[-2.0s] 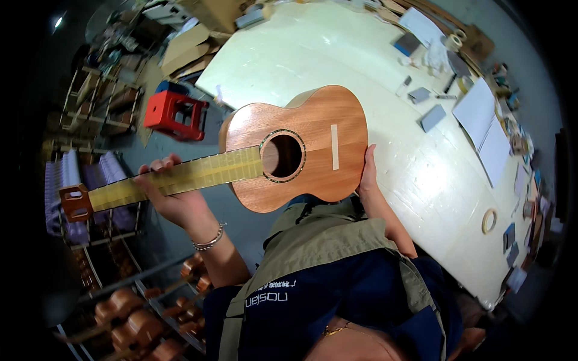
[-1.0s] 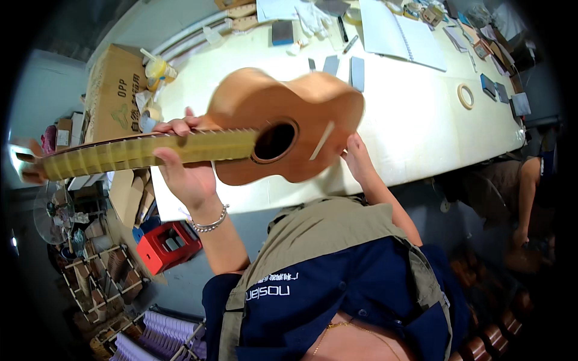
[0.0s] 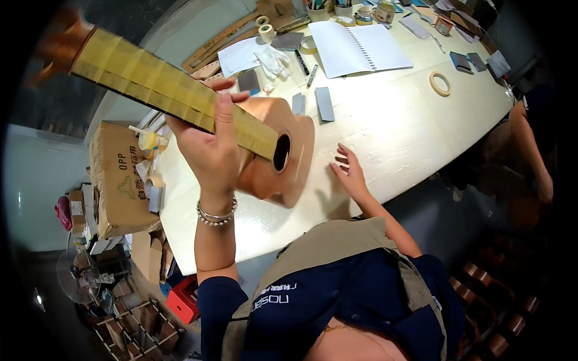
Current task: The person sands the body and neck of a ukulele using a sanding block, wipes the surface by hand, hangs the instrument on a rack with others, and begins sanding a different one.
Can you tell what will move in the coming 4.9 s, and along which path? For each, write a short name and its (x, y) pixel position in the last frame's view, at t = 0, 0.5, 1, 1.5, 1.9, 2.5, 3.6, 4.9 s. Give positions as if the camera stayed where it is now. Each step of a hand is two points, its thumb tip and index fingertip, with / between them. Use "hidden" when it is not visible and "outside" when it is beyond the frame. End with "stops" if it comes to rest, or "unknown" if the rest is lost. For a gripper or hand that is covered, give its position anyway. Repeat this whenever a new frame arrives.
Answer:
wooden ukulele with taped fretboard: (262, 144) (260, 138) (270, 129) (268, 128) (257, 128) (282, 139) (287, 174) (271, 172)
small folded gray sandpaper: (299, 104) (299, 104) (299, 104) (299, 104) (296, 106) (337, 117) (306, 143) (281, 138)
left hand: (234, 96)/(205, 76) (249, 77)/(206, 68) (269, 101)/(228, 90) (252, 96)/(215, 82) (245, 101)/(205, 90) (282, 108)/(243, 102) (286, 112)/(274, 89) (259, 99)/(245, 86)
right hand: (332, 166)/(340, 144) (349, 158)/(355, 144) (342, 160)/(347, 146) (330, 160)/(329, 155) (294, 102)/(306, 105) (335, 120)/(332, 103) (293, 183)/(295, 154) (279, 169)/(275, 158)

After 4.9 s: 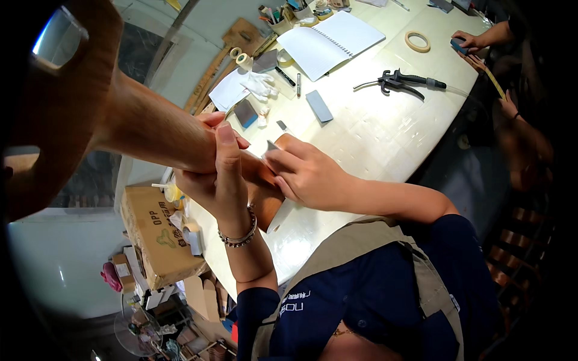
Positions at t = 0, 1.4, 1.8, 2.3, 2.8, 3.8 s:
wooden ukulele with taped fretboard: (260, 180) (279, 184) (285, 187) (285, 183) (279, 189) (273, 186)
small folded gray sandpaper: (273, 150) (289, 156) (291, 160) (275, 127) (289, 169) (285, 167)
left hand: (226, 125)/(215, 118) (233, 131)/(216, 122) (230, 130)/(210, 127) (222, 139)/(203, 134) (219, 144)/(201, 138) (219, 140)/(206, 138)
right hand: (284, 179)/(277, 170) (278, 163)/(288, 152) (273, 164)/(287, 157) (261, 136)/(268, 122) (270, 169)/(274, 155) (267, 163)/(279, 155)

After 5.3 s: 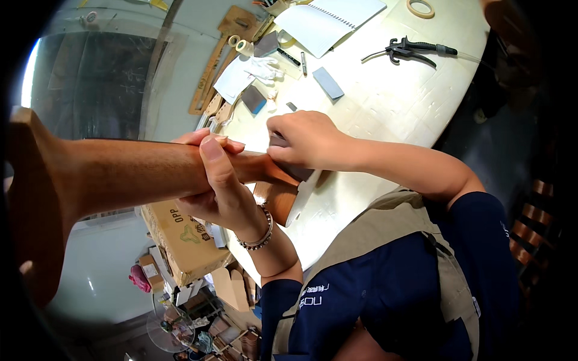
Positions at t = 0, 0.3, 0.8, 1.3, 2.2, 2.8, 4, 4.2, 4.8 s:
wooden ukulele with taped fretboard: (271, 176) (271, 177) (267, 178) (264, 176) (264, 173) (266, 174) (275, 173) (274, 167) (277, 166)
small folded gray sandpaper: (287, 156) (286, 156) (300, 156) (283, 159) (282, 158) (284, 157) (274, 137) (305, 116) (308, 83)
left hand: (202, 136)/(192, 134) (205, 136)/(195, 133) (194, 145)/(188, 144) (198, 139)/(190, 135) (194, 131)/(186, 131) (196, 134)/(190, 134) (204, 132)/(197, 129) (210, 129)/(202, 125) (235, 113)/(227, 113)
right hand: (275, 151)/(285, 142) (272, 150)/(284, 140) (276, 144)/(285, 133) (271, 149)/(279, 140) (269, 148)/(278, 139) (268, 150)/(279, 141) (262, 128)/(271, 117) (276, 113)/(290, 108) (288, 71)/(298, 75)

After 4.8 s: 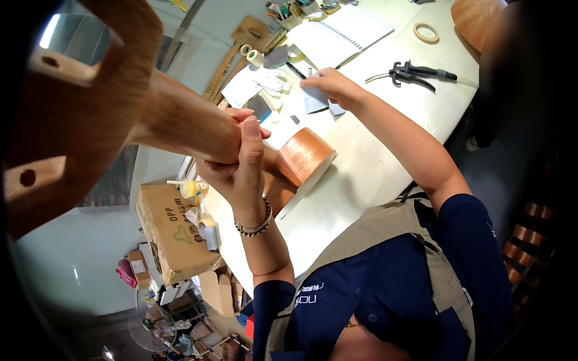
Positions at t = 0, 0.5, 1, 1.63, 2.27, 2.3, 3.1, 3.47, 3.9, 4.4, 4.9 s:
wooden ukulele with taped fretboard: (284, 167) (249, 174) (265, 194) (278, 178) (295, 185) (294, 187) (306, 197) (309, 195) (301, 199) (295, 200) (293, 197)
small folded gray sandpaper: (313, 98) (274, 112) stops
long gray-blue sanding block: (336, 107) (325, 98) (286, 132) (260, 149) (261, 145) (279, 136) (354, 138) (346, 176) (314, 200) (354, 196) (291, 230)
left hand: (253, 117)/(245, 117) (200, 148)/(184, 142) (183, 214)/(186, 205) (164, 189)/(186, 183) (194, 223)/(200, 227) (195, 227)/(201, 231) (205, 256)/(214, 259) (202, 251)/(213, 254) (203, 255)/(216, 256) (198, 239)/(210, 243) (194, 236)/(210, 237)
right hand: (297, 85)/(305, 90) (320, 108)/(326, 82) (323, 148)/(307, 134) (306, 175)/(277, 167) (289, 184)/(267, 163) (307, 172)/(287, 152) (348, 172)/(338, 153) (349, 213)/(340, 185) (336, 233)/(321, 201) (374, 219)/(355, 198) (333, 221)/(306, 229)

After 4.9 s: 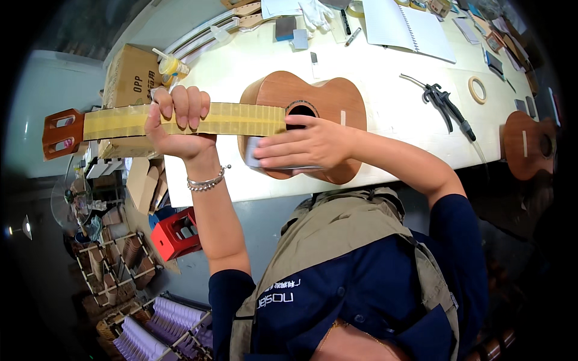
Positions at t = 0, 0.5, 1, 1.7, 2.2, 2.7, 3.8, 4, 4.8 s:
wooden ukulele with taped fretboard: (282, 122) (282, 129) (290, 126) (335, 113) (311, 103) (304, 94) (292, 119) (297, 117) (267, 117)
long gray-blue sanding block: (260, 154) (319, 149) (374, 146) (363, 83) (351, 84) (301, 57) (375, 96) (377, 97) (369, 125)
left hand: (151, 107)/(168, 117) (144, 129)/(160, 137) (133, 135)/(153, 131) (168, 109)/(252, 92) (133, 167)/(184, 143) (150, 125)/(203, 111) (142, 201)/(160, 193) (144, 205)/(162, 194) (178, 122)/(168, 123)
right hand: (299, 171)/(270, 163) (325, 189)/(316, 157) (371, 155)/(379, 133) (349, 151)/(353, 95) (353, 116)/(358, 79) (284, 132)/(284, 67) (386, 109)/(379, 91) (391, 111)/(380, 92) (369, 145)/(374, 112)

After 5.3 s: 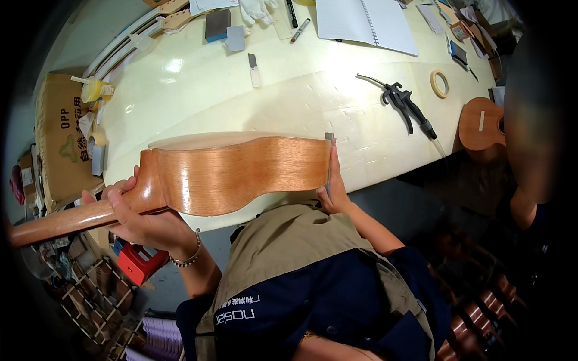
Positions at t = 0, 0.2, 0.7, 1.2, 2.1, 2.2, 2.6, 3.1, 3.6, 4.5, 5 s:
wooden ukulele with taped fretboard: (217, 176) (220, 181) (217, 156) (228, 160) (216, 142) (225, 140) (206, 163) (198, 161) (222, 158) (230, 143) (243, 146)
long gray-blue sanding block: (330, 158) (332, 156) (324, 135) (331, 142) (175, 140) (177, 138) (278, 111) (300, 144) (280, 108) (289, 103) (278, 94)
left hand: (114, 192)/(97, 185) (117, 208)/(117, 190) (106, 178)/(90, 181) (113, 188)/(90, 192) (157, 187)/(162, 173) (156, 185)/(162, 172) (155, 186)/(161, 176) (116, 185)/(123, 185) (126, 168)/(119, 163) (108, 174)/(124, 166) (138, 140)/(149, 146)
right hand: (316, 187)/(336, 145) (318, 188)/(337, 146) (305, 167)/(320, 124) (310, 173)/(329, 127) (188, 198)/(175, 152) (195, 196)/(183, 144) (297, 127)/(285, 117) (312, 118)/(280, 115) (278, 170)/(279, 104) (282, 144)/(289, 96) (259, 188)/(267, 103)

